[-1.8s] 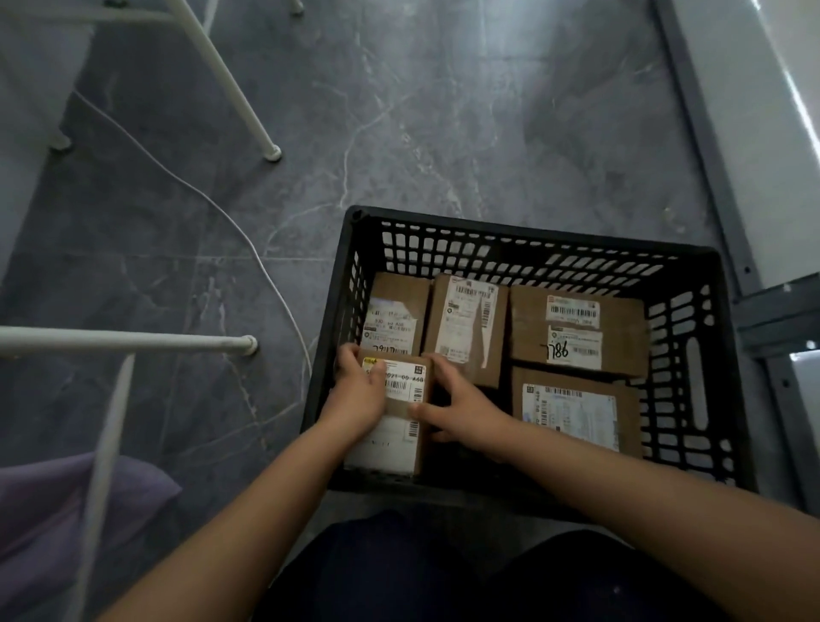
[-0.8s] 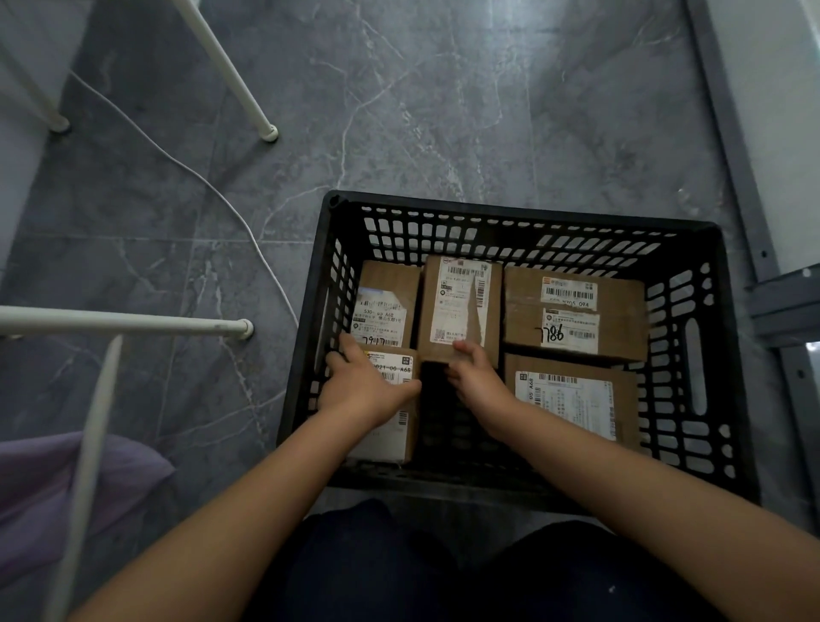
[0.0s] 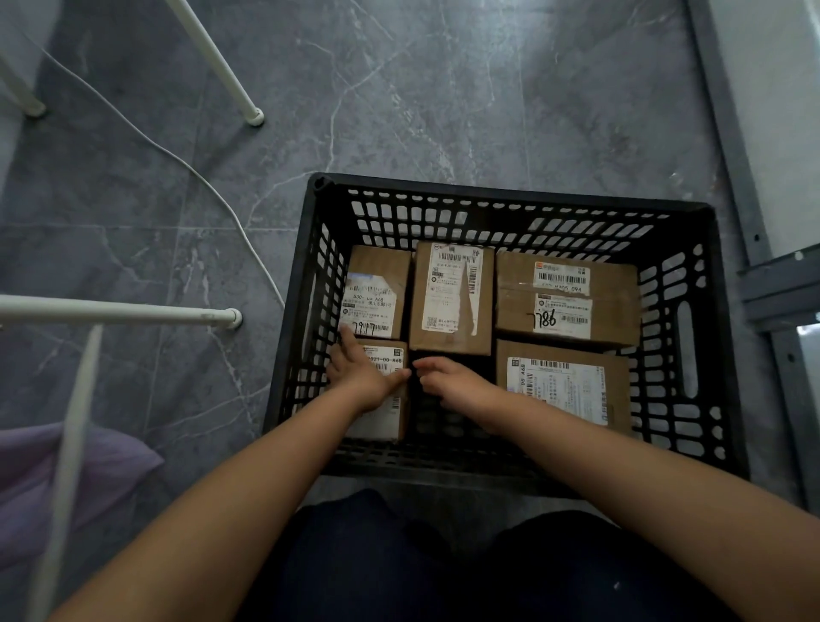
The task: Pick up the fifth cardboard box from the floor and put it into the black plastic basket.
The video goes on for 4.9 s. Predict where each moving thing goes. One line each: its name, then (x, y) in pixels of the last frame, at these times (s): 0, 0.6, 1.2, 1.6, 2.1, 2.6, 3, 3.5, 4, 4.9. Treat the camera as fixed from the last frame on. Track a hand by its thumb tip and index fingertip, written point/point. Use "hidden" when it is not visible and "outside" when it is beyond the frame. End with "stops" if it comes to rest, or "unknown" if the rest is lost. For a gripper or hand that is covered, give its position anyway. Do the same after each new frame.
small cardboard box with white and yellow label: (377, 390) (370, 389) (391, 367) (391, 367) hidden hidden hidden hidden hidden hidden
left hand: (406, 372)/(336, 324) (354, 359)/(360, 352) (449, 266)/(439, 245) unknown
right hand: (419, 380)/(411, 366) (413, 396)/(398, 378) (485, 273)/(471, 257) unknown

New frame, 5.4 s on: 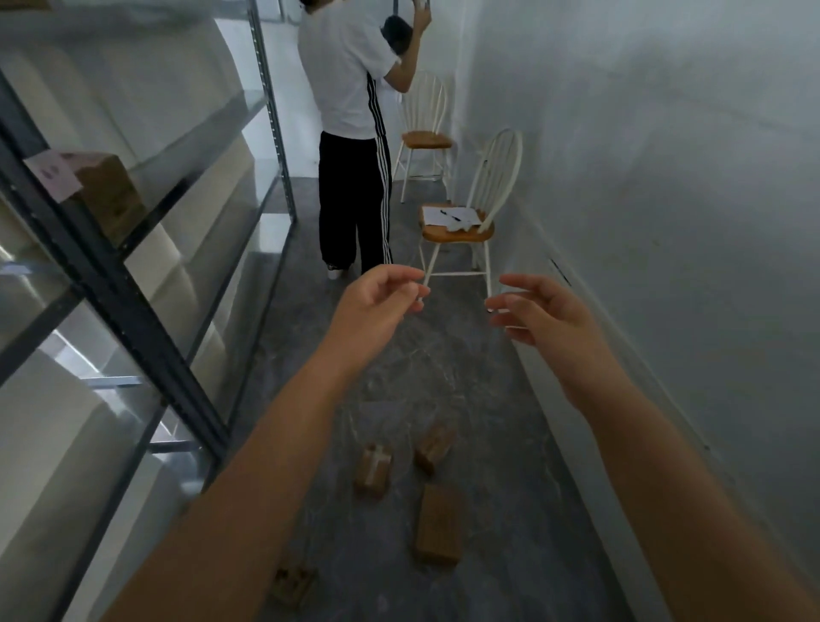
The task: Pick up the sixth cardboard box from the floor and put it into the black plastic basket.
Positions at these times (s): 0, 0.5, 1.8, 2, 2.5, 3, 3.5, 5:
large cardboard box with red and blue print: (439, 523) (439, 523) (439, 523) (438, 516) (437, 480) (455, 299) (452, 120) (242, 160)
left hand: (411, 283)/(425, 274) (384, 262)/(392, 255) (423, 469)/(418, 468) (426, 485)/(416, 485) (426, 454)/(425, 465) (434, 316)/(428, 317) (417, 131)/(418, 143) (151, 221)/outside
right hand: (503, 294)/(496, 278) (471, 264)/(463, 252) (452, 479)/(451, 475) (448, 492)/(451, 484) (453, 456)/(466, 455) (477, 311)/(485, 302) (480, 186)/(493, 140) (261, 173)/(233, 188)

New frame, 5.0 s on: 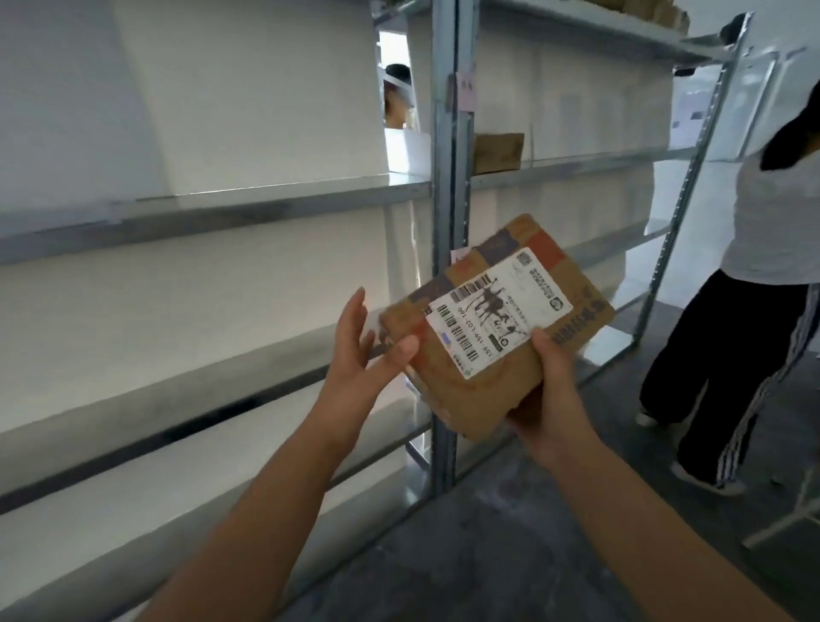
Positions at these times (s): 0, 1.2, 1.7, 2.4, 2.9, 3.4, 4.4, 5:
large cardboard box with red and blue print: (493, 326) outside outside hidden hidden hidden outside outside
left hand: (427, 338)/(373, 288) outside unknown
right hand: (526, 328)/(524, 322) outside outside unknown

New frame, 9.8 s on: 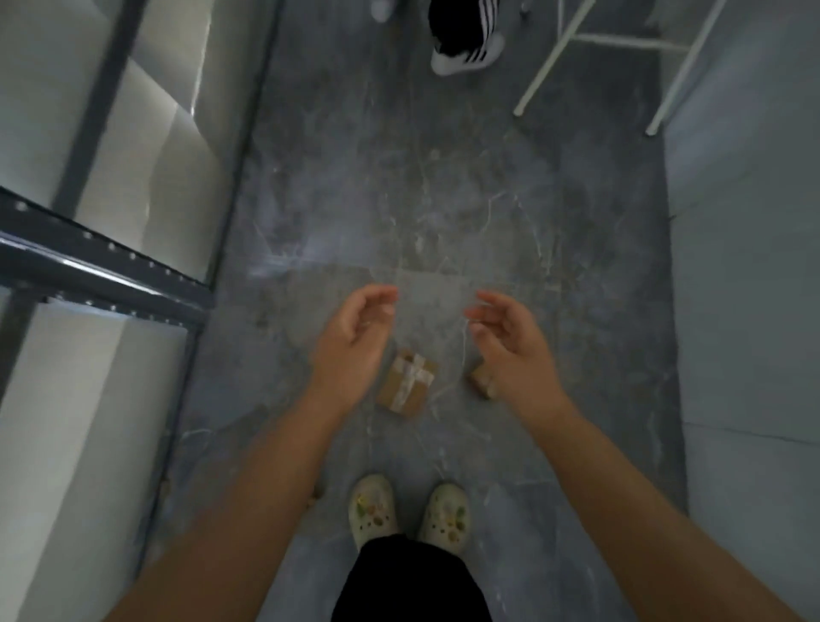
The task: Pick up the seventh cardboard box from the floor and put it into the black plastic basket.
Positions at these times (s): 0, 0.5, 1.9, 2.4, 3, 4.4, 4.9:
left hand: (390, 310)/(400, 294) (404, 386)/(396, 374) unknown
right hand: (472, 329)/(473, 300) (423, 394)/(439, 375) unknown

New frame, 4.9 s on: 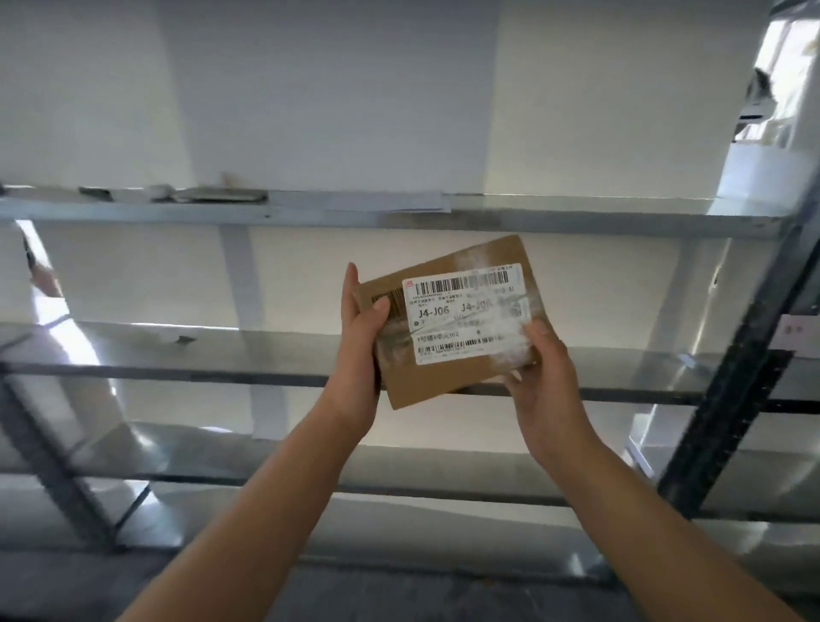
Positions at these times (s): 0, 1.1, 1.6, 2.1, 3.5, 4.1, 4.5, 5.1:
cardboard box with crossed tape and J4-J06 label: (455, 321) outside outside outside outside outside stops
left hand: (388, 304)/(359, 259) outside outside outside outside outside outside outside
right hand: (528, 321)/(504, 306) outside outside outside outside outside outside outside

